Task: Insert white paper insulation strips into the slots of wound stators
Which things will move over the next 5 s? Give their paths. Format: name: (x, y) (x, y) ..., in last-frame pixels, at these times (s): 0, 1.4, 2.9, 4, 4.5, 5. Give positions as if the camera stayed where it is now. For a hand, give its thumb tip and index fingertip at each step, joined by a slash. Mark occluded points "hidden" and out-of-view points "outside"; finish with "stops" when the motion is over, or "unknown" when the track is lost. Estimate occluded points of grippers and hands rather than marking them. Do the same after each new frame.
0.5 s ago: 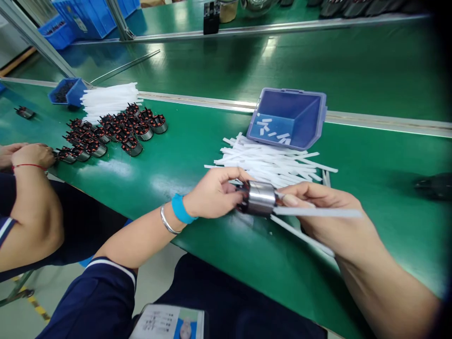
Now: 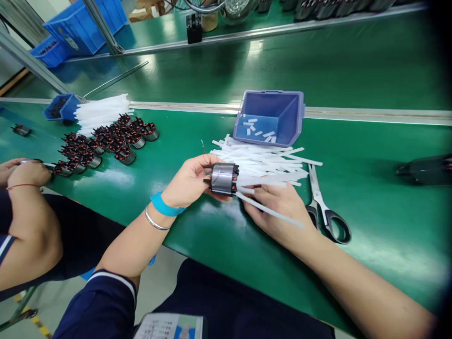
wound stator with steel core: (223, 179) (257, 210) (220, 173) (219, 174) (232, 190) (253, 200)
white paper insulation strip: hidden hidden hidden (259, 218) (283, 199) (274, 205)
left hand: (235, 187)/(225, 171) (245, 209)/(249, 203) (229, 171)/(227, 167) (231, 177)/(230, 164) (238, 191)/(243, 178) (241, 211)/(258, 186)
right hand: (245, 195)/(244, 199) (257, 204)/(261, 207) (251, 195)/(250, 198) (261, 220)/(267, 220) (284, 204)/(282, 201) (275, 200)/(272, 202)

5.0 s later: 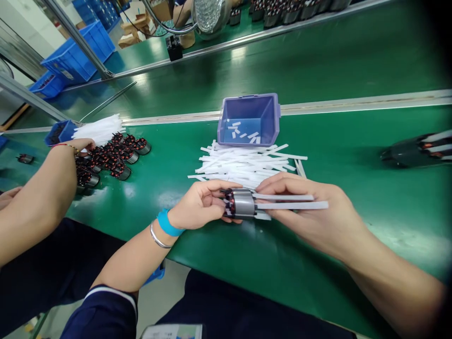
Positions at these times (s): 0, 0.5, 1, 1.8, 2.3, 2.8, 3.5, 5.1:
wound stator with steel core: (240, 203) (252, 206) (250, 209) (251, 212) (251, 215) (250, 216) (240, 213) (312, 222)
left hand: (230, 215)/(244, 189) (237, 213)/(248, 189) (235, 206)/(242, 206) (241, 214)/(242, 212) (232, 215)/(237, 215) (232, 213)/(233, 213) (244, 218)/(240, 206) (301, 225)/(283, 216)
right hand: (259, 201)/(257, 203) (246, 214)/(253, 202) (246, 217)/(251, 208) (244, 215)/(258, 217) (244, 216)/(261, 220) (248, 220)/(271, 223) (250, 213)/(273, 220) (303, 224)/(318, 208)

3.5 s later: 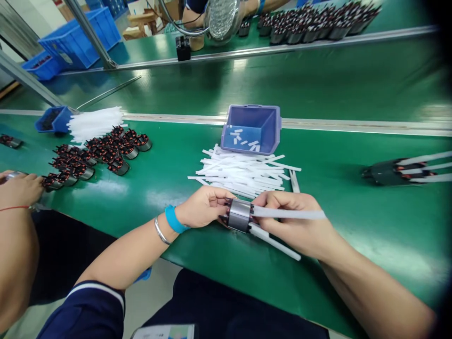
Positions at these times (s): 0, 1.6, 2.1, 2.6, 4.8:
wound stator with steel core: (239, 216) (305, 228) hidden hidden hidden
left hand: (244, 221)/(239, 208) (296, 230)/(279, 221) (221, 197)/(213, 183) (198, 227)/(190, 208) (139, 161)/(136, 155)
right hand: (249, 216)/(270, 224) (297, 230)/(313, 215) unknown

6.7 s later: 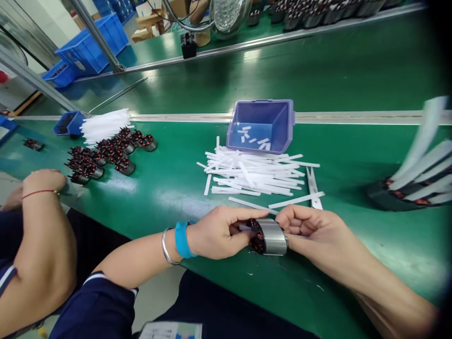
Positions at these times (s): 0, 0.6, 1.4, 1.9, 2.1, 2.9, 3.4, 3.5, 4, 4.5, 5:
wound stator with steel core: (268, 237) (265, 240) (267, 238) (206, 188) (187, 180) (245, 206) (248, 213) (249, 216) (224, 197) (206, 186) (206, 185)
white paper insulation strip: (290, 236) (285, 240) (250, 213) (229, 196) (235, 190) hidden hidden hidden hidden hidden hidden
white paper insulation strip: hidden hidden hidden hidden hidden (267, 206) (267, 214) (267, 214) (247, 200) hidden hidden
left hand: (254, 242)/(271, 213) (250, 240)/(263, 230) (246, 235)/(266, 223) (215, 197)/(213, 176) (197, 180)/(193, 171) (238, 216)/(248, 189) (237, 213)/(241, 203) (237, 215)/(241, 205) (229, 204)/(222, 186) (219, 200)/(212, 173) (217, 201)/(217, 175)
right hand: (266, 242)/(279, 232) (258, 236)/(271, 243) (263, 229)/(292, 247) (230, 191)/(225, 192) (204, 183)/(202, 186) (256, 207)/(259, 205) (244, 215)/(258, 210) (245, 218)/(259, 211) (250, 202)/(262, 203) (242, 202)/(243, 205) (259, 208)/(255, 206)

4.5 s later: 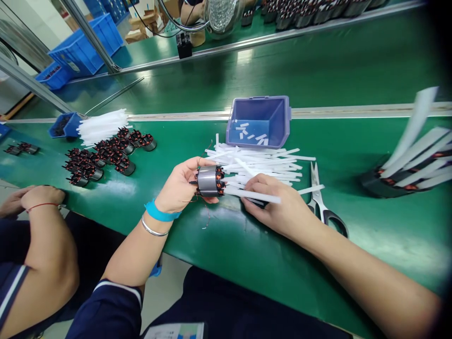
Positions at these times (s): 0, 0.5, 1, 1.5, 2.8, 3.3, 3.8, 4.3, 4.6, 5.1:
wound stator with steel core: (209, 181) (209, 180) (207, 178) (224, 195) (232, 206) (203, 173) (232, 195) (248, 202) (248, 204) (249, 213)
white paper insulation strip: hidden hidden hidden (269, 201) (250, 201) hidden hidden hidden hidden hidden
white paper insulation strip: hidden hidden hidden hidden hidden hidden (261, 195) (263, 200) (229, 192) hidden
left hand: (223, 194)/(214, 168) (221, 194)/(220, 170) (218, 188)/(216, 167) (226, 206)/(238, 181) (238, 209)/(234, 192) (211, 177)/(212, 163) (235, 197)/(243, 182) (247, 203)/(249, 187) (242, 200)/(243, 197) (242, 214)/(243, 200)
right hand: (244, 196)/(245, 200) (261, 201)/(257, 199) (227, 189)/(224, 191) (271, 203)/(273, 204) (248, 200)/(252, 203) (220, 190)/(215, 187) (259, 198)/(256, 199) (251, 202)/(261, 198) (248, 205)/(251, 199) (247, 211)/(264, 216)

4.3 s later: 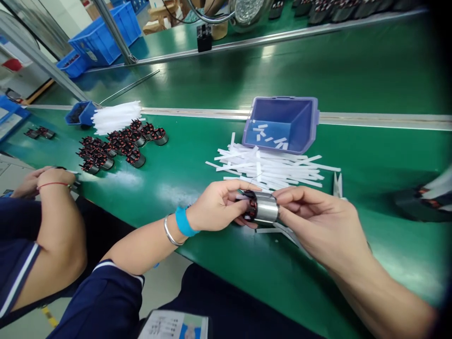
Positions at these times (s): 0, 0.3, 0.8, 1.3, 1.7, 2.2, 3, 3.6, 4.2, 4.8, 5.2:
wound stator with steel core: (262, 207) (262, 209) (262, 218) (206, 159) (218, 172) (243, 199) (261, 210) (267, 219) (222, 180) (222, 178) (243, 196)
white paper insulation strip: (280, 207) (241, 194) hidden hidden hidden hidden hidden hidden hidden hidden hidden
white paper insulation strip: hidden hidden hidden hidden (249, 191) (286, 204) hidden hidden hidden hidden hidden
white paper insulation strip: hidden hidden hidden hidden hidden hidden hidden hidden hidden (279, 206) (288, 202)
left hand: (261, 208)/(264, 192) (255, 205)/(257, 201) (254, 219)/(256, 205) (212, 161)/(209, 149) (226, 175)/(228, 159) (248, 201)/(259, 189) (250, 207)/(251, 204) (250, 219)/(258, 210) (236, 186)/(236, 177) (229, 187)/(237, 159) (249, 195)/(259, 182)
right hand: (266, 207)/(277, 204) (261, 210)/(265, 204) (261, 217)/(280, 223) (234, 186)/(235, 185) (244, 186)/(243, 188) (274, 204)/(277, 203) (263, 209)/(262, 210) (264, 214)/(271, 220) (287, 195)/(285, 193) (280, 207)/(284, 213) (287, 204)/(293, 209)

